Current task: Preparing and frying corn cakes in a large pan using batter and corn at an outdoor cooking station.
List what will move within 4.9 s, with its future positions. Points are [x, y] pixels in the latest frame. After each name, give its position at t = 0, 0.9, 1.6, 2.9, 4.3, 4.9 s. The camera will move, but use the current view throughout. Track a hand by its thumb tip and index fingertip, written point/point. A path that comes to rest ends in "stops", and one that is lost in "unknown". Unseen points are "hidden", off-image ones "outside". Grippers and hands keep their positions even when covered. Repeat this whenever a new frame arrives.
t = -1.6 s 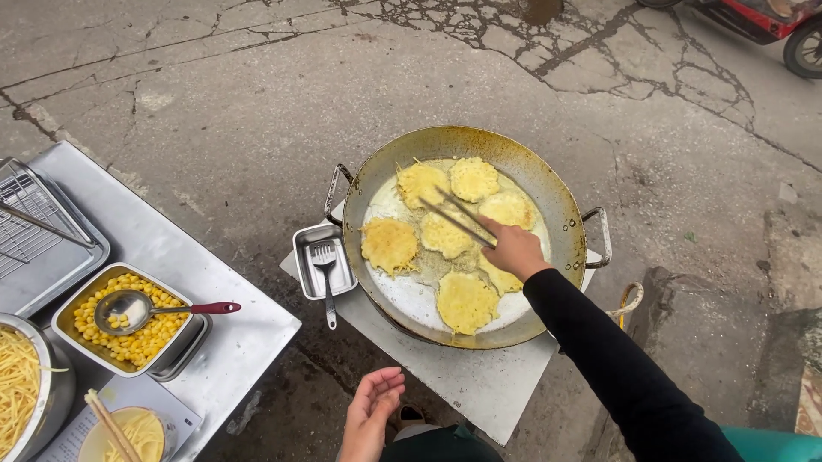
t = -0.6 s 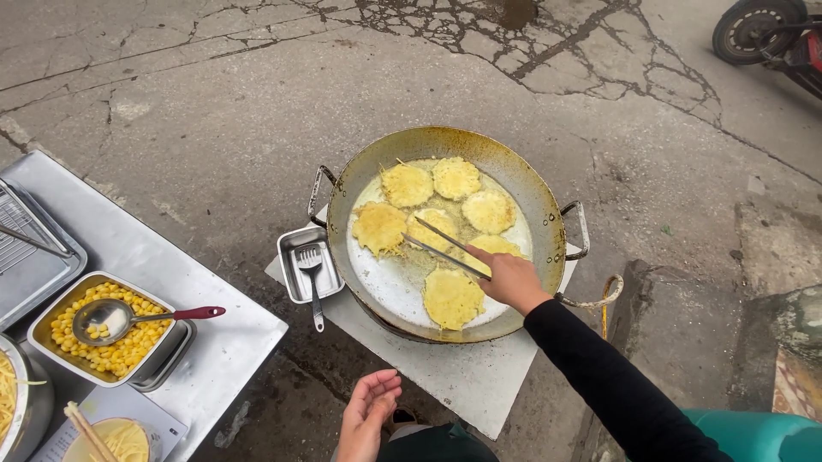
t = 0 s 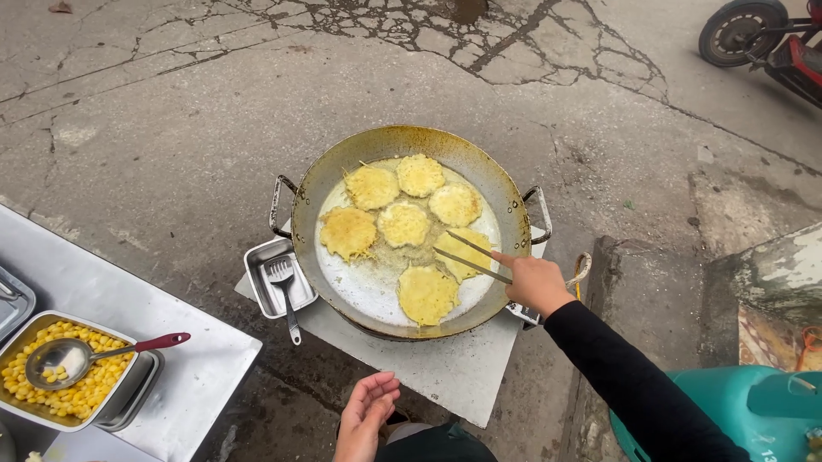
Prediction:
metal tongs: [479, 258] [482, 273] [481, 287] [332, 275] outside outside
small patterned bowl: outside outside outside outside outside [222, 316]
pair of wooden chopsticks: outside outside outside outside outside [270, 303]
battered clump of shredded potato: outside outside outside outside outside [218, 316]
left hand: [385, 392]/[392, 376] [390, 395]/[397, 379] [384, 401]/[390, 380] [330, 417]/[336, 398] outside [200, 350]/[183, 335]
right hand: [526, 286]/[494, 253] [522, 301]/[494, 267] [512, 309]/[497, 275] [368, 317]/[372, 264] outside [249, 301]/[245, 300]

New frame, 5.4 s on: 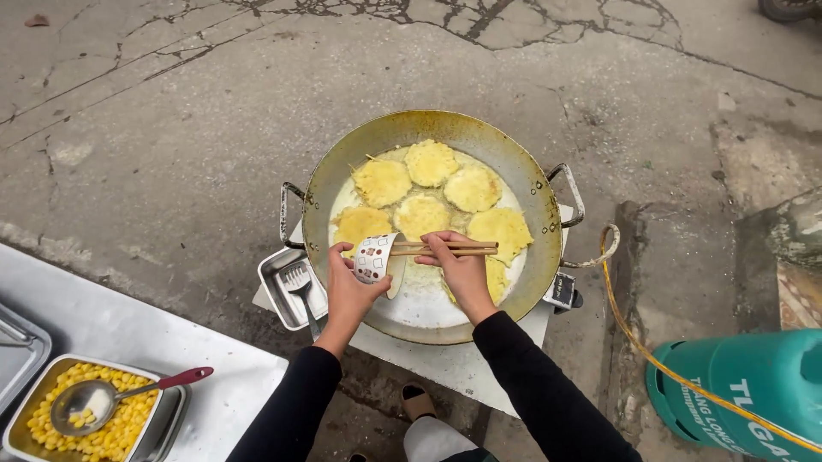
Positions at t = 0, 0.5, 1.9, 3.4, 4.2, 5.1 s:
small patterned bowl: [378, 259] [403, 256] [383, 246] [376, 244] stops
pair of wooden chopsticks: [443, 248] [448, 264] [439, 267] [448, 269] [438, 284] [436, 269]
battered clump of shredded potato: [335, 316] [418, 277] [412, 277] [409, 275] stops
left hand: [390, 282]/[349, 248] [406, 287]/[378, 244] [386, 278]/[355, 246] [382, 272]/[349, 247] stops
right hand: [430, 237]/[424, 235] [436, 253]/[430, 252] [431, 259]/[426, 259] [438, 259]/[434, 259] [428, 277]/[424, 278] [426, 261]/[421, 261]

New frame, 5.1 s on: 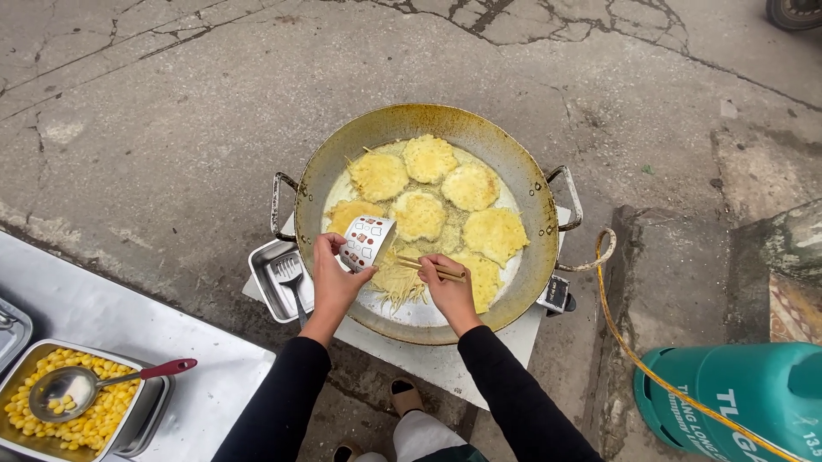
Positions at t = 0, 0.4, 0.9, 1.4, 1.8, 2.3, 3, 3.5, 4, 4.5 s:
small patterned bowl: [367, 241] [369, 244] [378, 251] [387, 254] [374, 242] [367, 234] [364, 234] [363, 232] [366, 235] [359, 228]
pair of wooden chopsticks: [430, 268] [428, 298] [446, 279] [437, 291] [426, 290] [441, 303] [411, 294] [423, 289] [435, 290] [425, 296]
left hand: [372, 270]/[339, 245] [373, 270]/[341, 244] [370, 282]/[351, 246] [378, 285]/[366, 248] [369, 274]/[348, 240] [364, 266]/[339, 236] [362, 267]/[335, 237] [363, 264]/[334, 236] [367, 264]/[338, 236] [364, 258]/[331, 234]
right hand: [421, 260]/[416, 260] [417, 291]/[413, 291] [433, 266]/[426, 265] [430, 286]/[424, 285] [418, 286]/[413, 283] [433, 296]/[426, 298] [400, 288]/[393, 293] [415, 285]/[409, 288] [424, 284]/[418, 284] [415, 292]/[409, 292]

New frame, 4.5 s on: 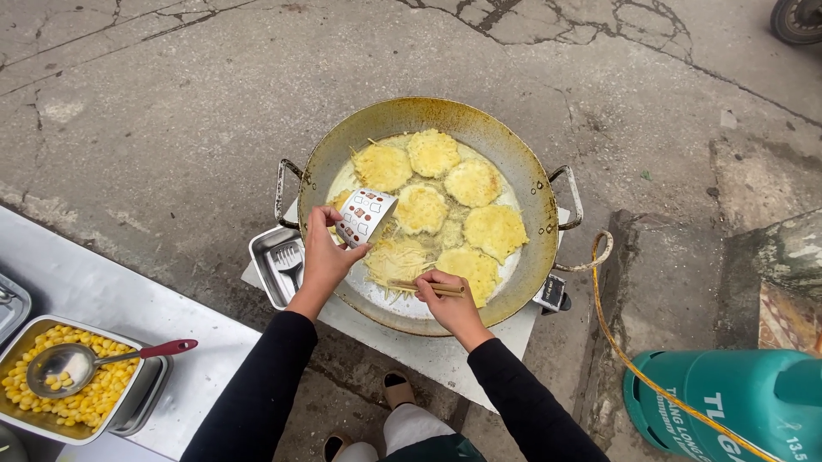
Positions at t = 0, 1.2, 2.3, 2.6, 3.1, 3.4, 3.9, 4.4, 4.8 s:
small patterned bowl: [365, 217] [349, 208] [363, 214] [365, 215] [370, 220] [370, 225] [381, 225] [388, 229] [394, 231]
pair of wooden chopsticks: [426, 287] [439, 252] [452, 290] [454, 291] [450, 266] [435, 263] [418, 278] [430, 266] [438, 267]
left hand: [368, 247]/[336, 221] [354, 237]/[316, 217] [369, 243]/[333, 221] [371, 244]/[335, 223] [373, 245]/[339, 225] [373, 248]/[339, 228] [365, 235]/[336, 208] [382, 253]/[359, 219] [391, 257]/[371, 222]
right hand: [417, 283]/[411, 283] [433, 245]/[425, 242] [444, 281]/[436, 281] [443, 282]/[435, 282] [443, 259]/[436, 258] [428, 258]/[422, 255] [419, 286]/[405, 274] [424, 257]/[414, 256] [440, 262]/[430, 263]

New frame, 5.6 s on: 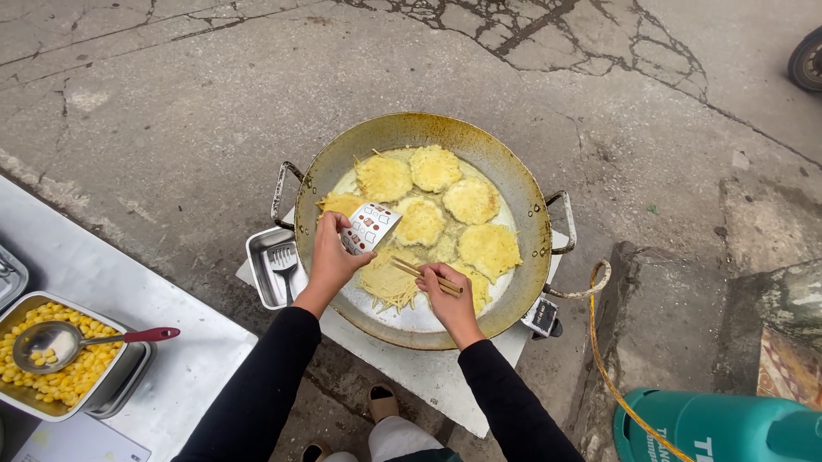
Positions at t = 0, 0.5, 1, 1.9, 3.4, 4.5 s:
small patterned bowl: [370, 230] [349, 236] [152, 371] outside outside outside
pair of wooden chopsticks: [426, 277] [438, 269] [235, 369] outside [158, 341] [200, 339]
small ladle with red handle: [95, 340] [95, 340] [95, 340] [95, 340] [19, 378] [15, 390]
left hand: [372, 258]/[346, 228] [348, 252]/[314, 236] [123, 423]/[109, 404] outside outside outside
right hand: [425, 270]/[417, 268] [447, 258]/[430, 257] [236, 360]/[230, 362] outside [128, 371]/[131, 353] [117, 354]/[129, 356]

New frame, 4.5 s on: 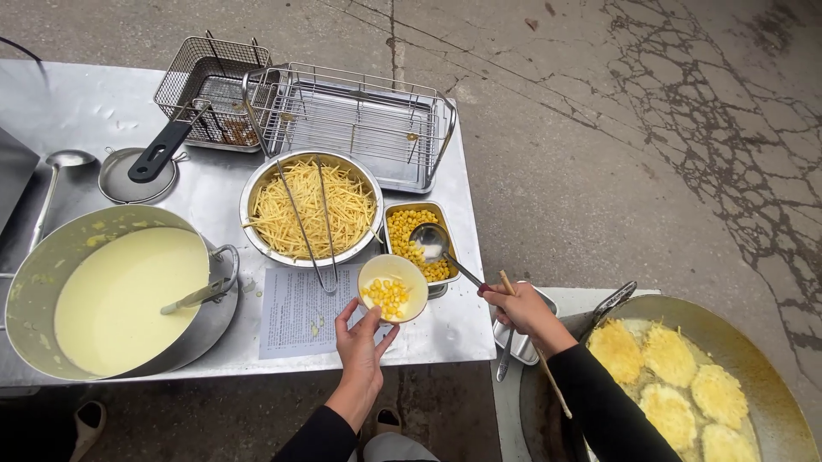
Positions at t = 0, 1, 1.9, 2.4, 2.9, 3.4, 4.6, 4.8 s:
small patterned bowl: [392, 289] [371, 298] outside outside outside [16, 282] [182, 278] [263, 293]
pair of wooden chopsticks: [533, 340] [498, 316] [274, 229] [275, 274] [232, 229] [222, 259] [181, 281] [265, 329]
small ladle with red handle: [462, 269] [439, 256] [392, 279] stops
large ladle with black handle: [193, 300] [193, 300] [178, 271] [181, 288] [167, 247] [76, 250] [162, 300] [162, 300]
scoop of corn kernels: [387, 296] [369, 301] outside outside outside [17, 286] [172, 278] [260, 297]
left hand: [378, 309]/[359, 302] [348, 329]/[334, 312] outside outside outside outside [133, 318]/[139, 287] [217, 323]/[226, 292]
right hand: [485, 294]/[482, 299] [462, 272]/[454, 284] [219, 257]/[218, 259] [209, 287]/[226, 285] [202, 255]/[215, 250] [154, 280]/[152, 269] [157, 247]/[176, 291] [236, 318]/[251, 338]

